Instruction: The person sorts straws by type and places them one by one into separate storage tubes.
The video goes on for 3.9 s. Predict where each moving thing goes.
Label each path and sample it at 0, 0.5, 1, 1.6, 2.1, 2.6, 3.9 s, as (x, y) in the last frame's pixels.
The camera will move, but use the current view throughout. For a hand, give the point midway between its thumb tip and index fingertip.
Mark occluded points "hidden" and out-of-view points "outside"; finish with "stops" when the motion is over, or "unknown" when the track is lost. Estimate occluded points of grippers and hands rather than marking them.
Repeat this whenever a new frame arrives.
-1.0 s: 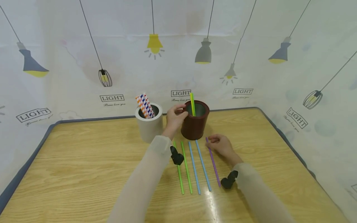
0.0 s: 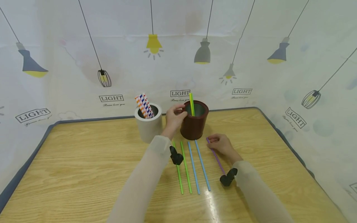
purple plastic straw: (218, 160) (219, 160) (222, 158) (221, 148) (219, 137) (215, 124) (206, 87)
right hand: (207, 140) (209, 139) (211, 136) (212, 126) (213, 116) (211, 102) (208, 66)

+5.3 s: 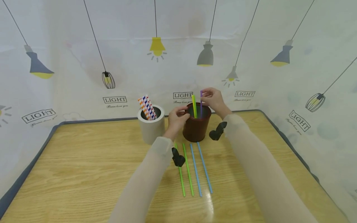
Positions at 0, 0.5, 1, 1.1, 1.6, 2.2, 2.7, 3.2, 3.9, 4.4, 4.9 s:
right hand: (200, 96) (199, 99) (198, 99) (200, 98) (205, 102) (211, 113) (210, 128) (204, 139) (201, 143) stops

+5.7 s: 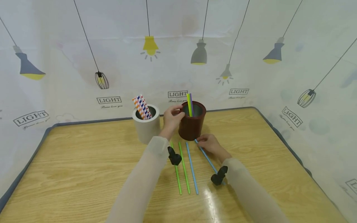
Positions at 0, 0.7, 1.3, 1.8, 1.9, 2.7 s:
blue plastic straw: (209, 160) (213, 157) (214, 144) (212, 130) (211, 124) (201, 92)
right hand: (197, 141) (203, 134) (207, 119) (207, 104) (206, 100) (199, 72)

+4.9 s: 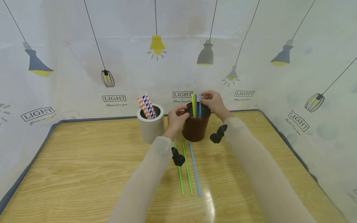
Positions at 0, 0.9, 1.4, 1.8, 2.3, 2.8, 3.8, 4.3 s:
blue plastic straw: (195, 169) (195, 169) (195, 169) (195, 169) (195, 169) (195, 169) (202, 167) (203, 166)
right hand: (200, 98) (207, 102) (210, 116) (209, 128) (199, 141) (194, 144) stops

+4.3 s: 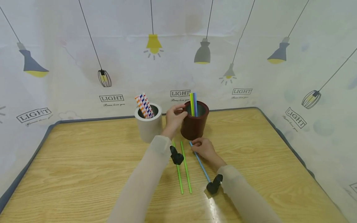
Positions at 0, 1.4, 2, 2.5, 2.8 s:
blue plastic straw: (201, 165) (215, 149) (213, 122) (206, 94) (206, 87)
right hand: (192, 144) (209, 123) (210, 99) (207, 73) (208, 67)

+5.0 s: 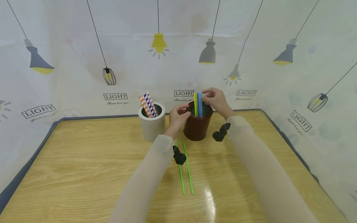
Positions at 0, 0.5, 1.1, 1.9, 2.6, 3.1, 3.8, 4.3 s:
right hand: (202, 96) (206, 99) (209, 113) (196, 137) (189, 142) (186, 144) stops

